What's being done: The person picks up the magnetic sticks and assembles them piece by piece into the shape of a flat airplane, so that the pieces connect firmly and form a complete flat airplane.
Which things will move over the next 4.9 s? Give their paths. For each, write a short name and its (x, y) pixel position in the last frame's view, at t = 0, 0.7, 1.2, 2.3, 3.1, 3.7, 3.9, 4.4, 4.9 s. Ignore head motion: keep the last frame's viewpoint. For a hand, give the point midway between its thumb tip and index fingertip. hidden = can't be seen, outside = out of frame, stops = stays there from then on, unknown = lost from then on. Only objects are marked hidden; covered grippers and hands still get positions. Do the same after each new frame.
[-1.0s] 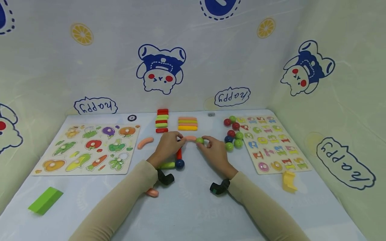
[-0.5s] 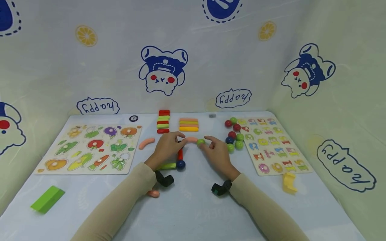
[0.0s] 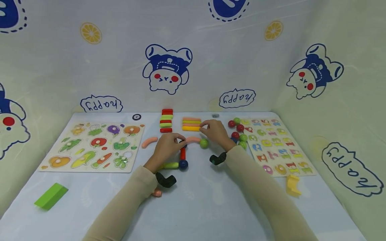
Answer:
long yellow magnetic stick: (191, 129) (194, 130) (216, 153) (209, 159) (206, 154) stops
green magnetic ball: (234, 148) (234, 148) (234, 148) (234, 148) (233, 149) (232, 150) (221, 158) (208, 169) (208, 169)
left hand: (185, 143) (185, 143) (186, 143) (206, 144) (205, 142) (205, 142) (205, 141) (205, 142) (190, 145)
right hand: (199, 129) (200, 133) (222, 159) (209, 171) (236, 149) (230, 152) (220, 159) (208, 171) (208, 170)

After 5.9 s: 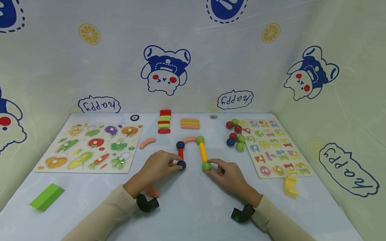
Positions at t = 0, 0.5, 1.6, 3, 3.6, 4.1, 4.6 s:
short red magnetic stick: (164, 131) (164, 131) (165, 131) (195, 166) stops
left hand: (180, 167) (174, 159) (162, 132) (186, 166) (185, 168) (173, 172) (158, 201)

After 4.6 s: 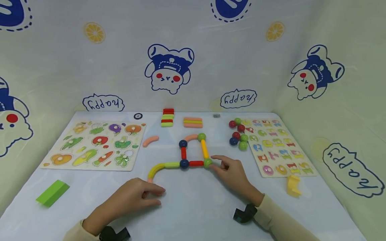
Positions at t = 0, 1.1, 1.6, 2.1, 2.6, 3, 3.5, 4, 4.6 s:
short light green magnetic stick: (166, 125) (166, 125) (166, 125) (165, 125) (166, 126) (168, 134) (174, 193) stops
right hand: (209, 163) (199, 127) (174, 124) (166, 126) (169, 129) (170, 138) (177, 195) (175, 197) (201, 159)

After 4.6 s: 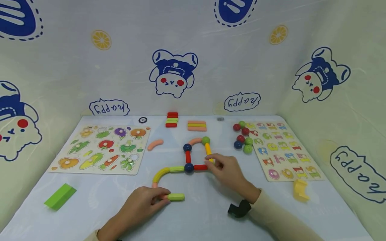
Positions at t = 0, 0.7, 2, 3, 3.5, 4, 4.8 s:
green magnetic ball: (248, 149) (248, 149) (245, 148) (193, 196) stops
left hand: (169, 200) (169, 200) (170, 200) (170, 200) (171, 200) (175, 198) (191, 196)
right hand: (205, 163) (249, 148) (245, 149) (192, 198) (191, 197) (193, 193) (231, 153)

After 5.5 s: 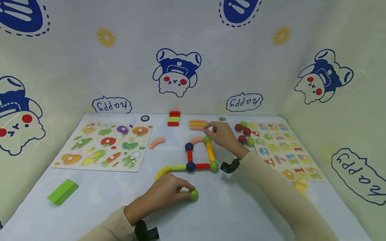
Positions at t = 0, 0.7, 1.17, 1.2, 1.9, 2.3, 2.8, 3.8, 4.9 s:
short red magnetic stick: (173, 124) (171, 124) (173, 125) (173, 125) (201, 158) (208, 197) (199, 210) (195, 210) (195, 209)
right hand: (203, 131) (172, 124) (175, 128) (176, 128) (203, 165) (211, 200) (201, 218) (200, 211) (239, 143)

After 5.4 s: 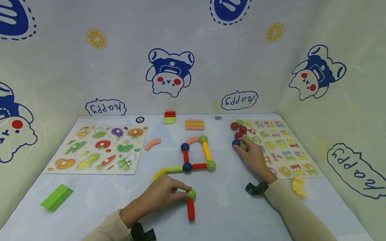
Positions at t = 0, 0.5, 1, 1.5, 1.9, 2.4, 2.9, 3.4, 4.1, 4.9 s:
dark blue magnetic ball: (236, 143) (214, 167) (192, 229) (193, 229) (194, 230) (191, 229) (189, 229) (189, 229) (192, 227) (193, 228)
curved pink magnetic stick: (153, 143) (153, 143) (153, 143) (153, 143) (153, 143) (153, 143) (150, 143) (155, 146) (209, 185) (215, 210)
left hand: (190, 195) (190, 195) (190, 195) (190, 196) (190, 197) (194, 230) stops
right hand: (235, 143) (213, 169) (192, 230) (192, 231) (194, 230) (195, 176) (155, 143) (156, 148) (211, 186) (214, 212)

